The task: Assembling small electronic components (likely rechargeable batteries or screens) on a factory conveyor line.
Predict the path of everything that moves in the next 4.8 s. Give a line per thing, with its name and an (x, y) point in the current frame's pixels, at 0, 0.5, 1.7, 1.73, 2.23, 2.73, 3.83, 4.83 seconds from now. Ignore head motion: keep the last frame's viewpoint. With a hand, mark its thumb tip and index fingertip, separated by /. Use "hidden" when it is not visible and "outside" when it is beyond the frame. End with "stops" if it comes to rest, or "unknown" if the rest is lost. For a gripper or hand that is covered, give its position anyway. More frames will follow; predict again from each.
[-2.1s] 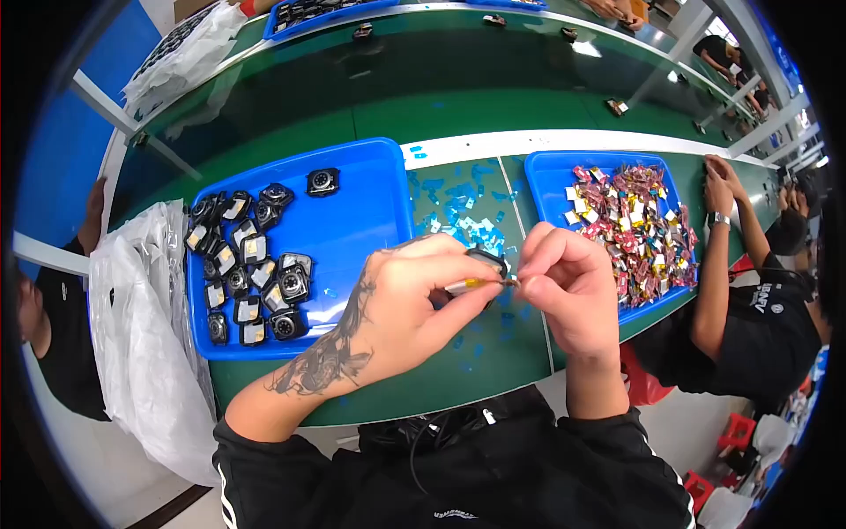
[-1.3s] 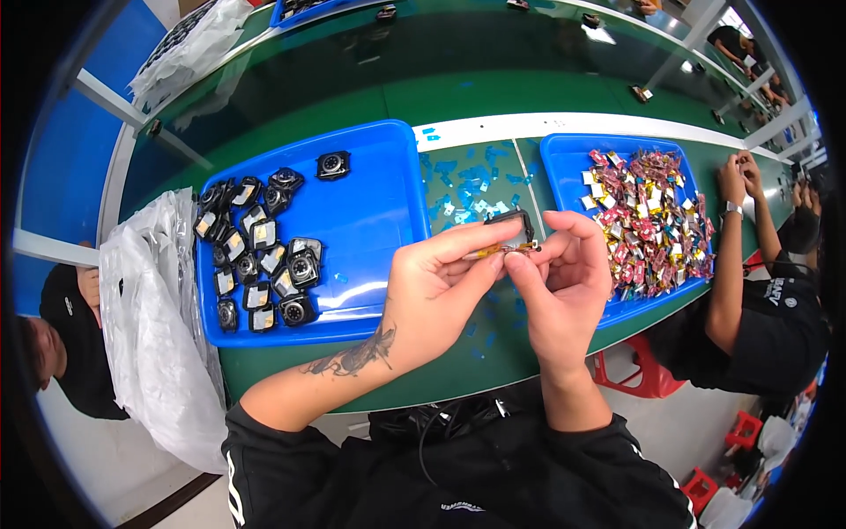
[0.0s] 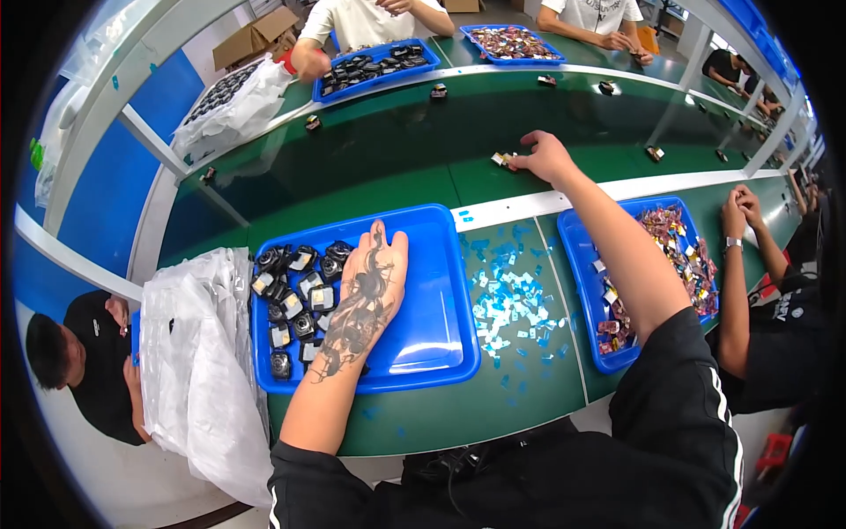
black watch case: (400, 252) (414, 261) (514, 299) (518, 317) (476, 277) (469, 276) (517, 277) (524, 288)
red circuit board with battery: hidden hidden (537, 326) (539, 331) (511, 297) (517, 332) (515, 318) (521, 315)
left hand: (395, 263)/(389, 246) (418, 254)/(418, 241) (526, 331)/(524, 321) (524, 332)/(525, 320) (519, 310)/(514, 294) (479, 264)/(476, 236) (511, 301)/(517, 263) (508, 305)/(522, 272)
right hand: (511, 163)/(526, 143) (608, 233)/(608, 227) (547, 319)/(542, 326) (546, 320)/(541, 329) (545, 305)/(536, 283) (530, 325)/(519, 310) (529, 296)/(532, 291) (522, 313)/(550, 280)

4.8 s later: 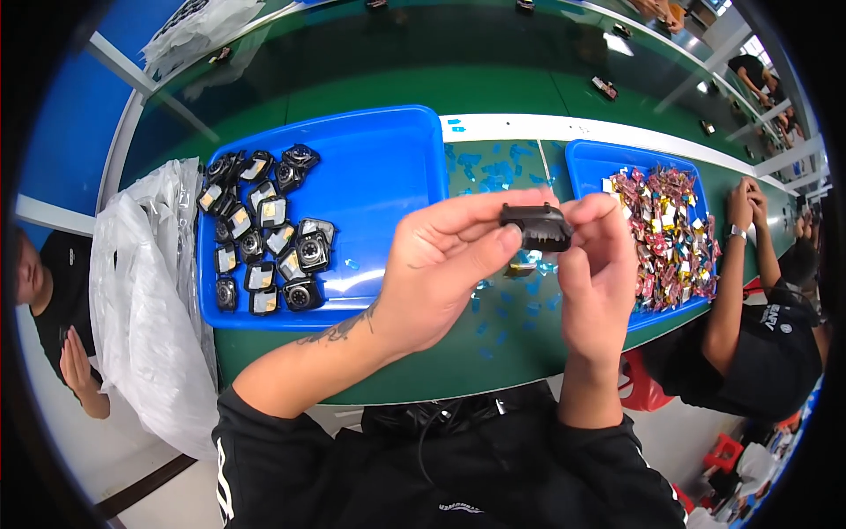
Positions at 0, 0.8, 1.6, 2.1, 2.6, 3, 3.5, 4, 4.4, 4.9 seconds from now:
black watch case: (535, 225) (535, 216) (547, 244) (548, 235) (565, 239) (510, 129) (572, 66) stops
red circuit board with battery: (526, 259) (546, 269) (557, 288) (548, 260) (551, 252) (499, 140) (563, 62) stops
black watch case: (312, 251) (312, 251) (312, 251) (312, 251) (312, 251) (312, 251) (320, 232) (407, 190) (491, 180) (506, 226)
red circuit board with battery: hidden hidden hidden hidden hidden hidden hidden hidden (646, 176) (543, 274)
left hand: (511, 244)/(533, 203) (506, 250)/(527, 227) (512, 280)/(527, 266) (525, 277)/(546, 241) (527, 268)/(547, 221) (439, 232)/(430, 158) (317, 255)/(308, 237) (406, 193)/(414, 179) (492, 185)/(504, 160) (526, 286)/(535, 270)
right hand: (526, 256)/(565, 220) (541, 300)/(560, 278) (558, 276)/(569, 271) (553, 271)/(583, 228) (543, 263)/(583, 222) (534, 140)/(541, 90) (531, 73)/(545, 49) (631, 185)/(638, 182) (647, 181)/(654, 185) (549, 277)/(566, 259)

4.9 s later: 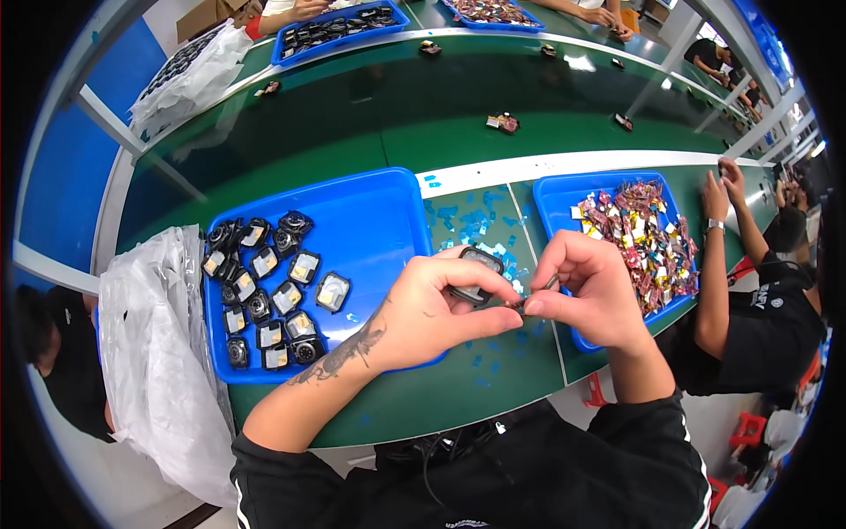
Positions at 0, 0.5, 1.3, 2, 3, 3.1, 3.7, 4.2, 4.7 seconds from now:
black watch case: (478, 268) (480, 279) (483, 278) (473, 276) (496, 262) (505, 264) (508, 259) (504, 262) (499, 257)
red circuit board with battery: (518, 304) (519, 293) (513, 304) (500, 289) (492, 286) (492, 286) (495, 295) stops
left hand: (505, 317)/(511, 301) (500, 305)/(500, 283) (501, 317)/(500, 301) (497, 295)/(495, 286) (487, 273)/(487, 249) (495, 285)/(498, 251) (493, 284)/(503, 248) (494, 287)/(502, 254) (481, 263)/(496, 251)
right hand: (523, 306)/(536, 288) (517, 297)/(514, 286) (529, 297)/(532, 299) (517, 285)/(510, 272) (507, 286)/(505, 270) (509, 289)/(508, 271) (509, 279)/(512, 269) (504, 279)/(512, 271) (488, 312)/(529, 277)

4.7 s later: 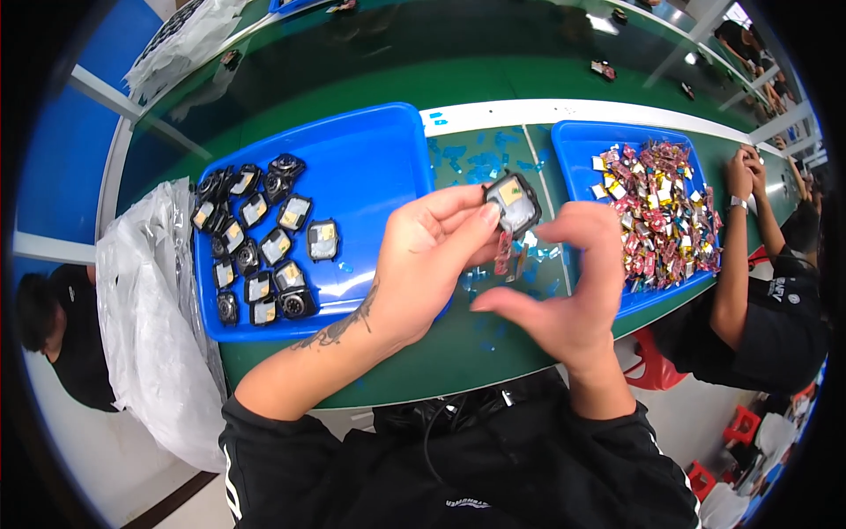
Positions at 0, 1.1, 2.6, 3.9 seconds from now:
black watch case: (512, 204) (506, 244) (491, 206) (256, 88)
red circuit board with battery: (506, 254) (525, 277) (488, 208) (254, 82)
left hand: (490, 209)/(508, 198) (493, 265)/(519, 247) (495, 224)/(492, 192) (242, 95)/(254, 64)
right hand: (497, 268)/(546, 230) (543, 251)/(546, 242) (531, 227)/(553, 165) unknown

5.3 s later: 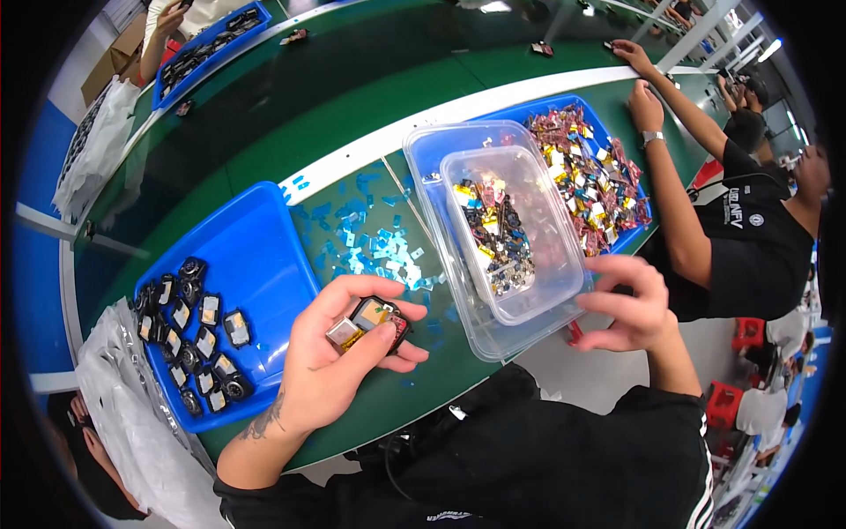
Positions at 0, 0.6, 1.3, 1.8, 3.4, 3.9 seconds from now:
black watch case: (378, 321) (384, 329) (390, 329) (390, 326) (440, 368) (440, 365)
red circuit board with battery: (362, 332) (369, 339) (375, 340) (374, 338) (424, 375) (429, 372)
clear plastic parts container: (496, 235) (473, 228) stops
left hand: (391, 326)/(397, 287) (398, 340)/(384, 280) (402, 340)/(385, 279) (403, 340)/(386, 290) (446, 384)/(460, 308) (450, 381)/(457, 300)
right hand: (577, 330)/(590, 295) (546, 259)/(547, 255) (538, 267)/(545, 262) (547, 252)/(557, 248) (473, 319)/(471, 302) (478, 305)/(468, 295)

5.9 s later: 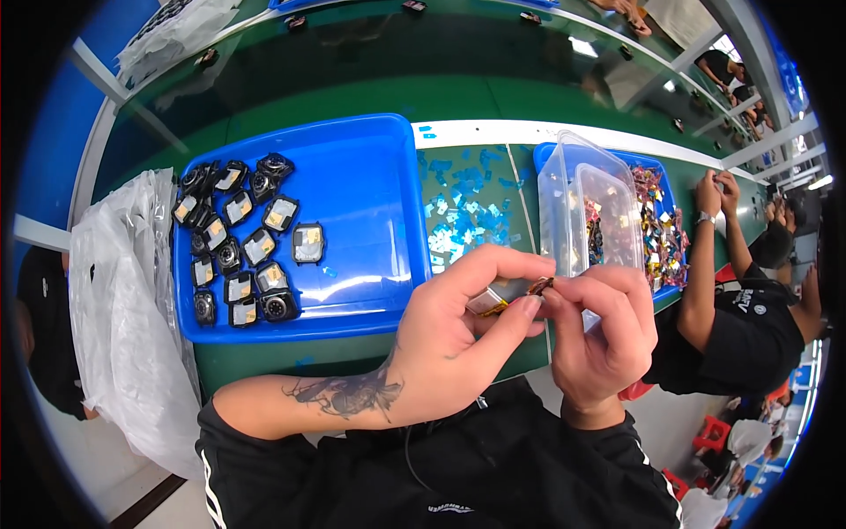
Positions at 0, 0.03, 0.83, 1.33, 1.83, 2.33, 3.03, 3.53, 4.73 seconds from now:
black watch case: (522, 294) (521, 294) (520, 291) (518, 288) (521, 291) (520, 295) (520, 297) (525, 313) (494, 162)
red circuit board with battery: (505, 300) (505, 301) (504, 301) (504, 298) (507, 301) (506, 304) (506, 306) (512, 320) (496, 184)
tiny black button part: (549, 282) (549, 282) (550, 276) (544, 275) (550, 278) (548, 280) (549, 284) (557, 303) hidden
left hand: (528, 303)/(546, 267) (528, 304)/(547, 267) (531, 305)/(547, 267) (529, 303)/(543, 263) (531, 307)/(546, 270) (534, 308)/(543, 279) (533, 311)/(545, 280) (537, 324)/(554, 293) (479, 258)/(425, 113)
right hand: (549, 291)/(566, 279) (549, 290)/(566, 279) (555, 280)/(568, 271) (552, 282)/(560, 273) (557, 278)/(568, 272) (554, 283)/(568, 276) (556, 284)/(569, 279) (559, 299)/(581, 290) (509, 156)/(498, 111)

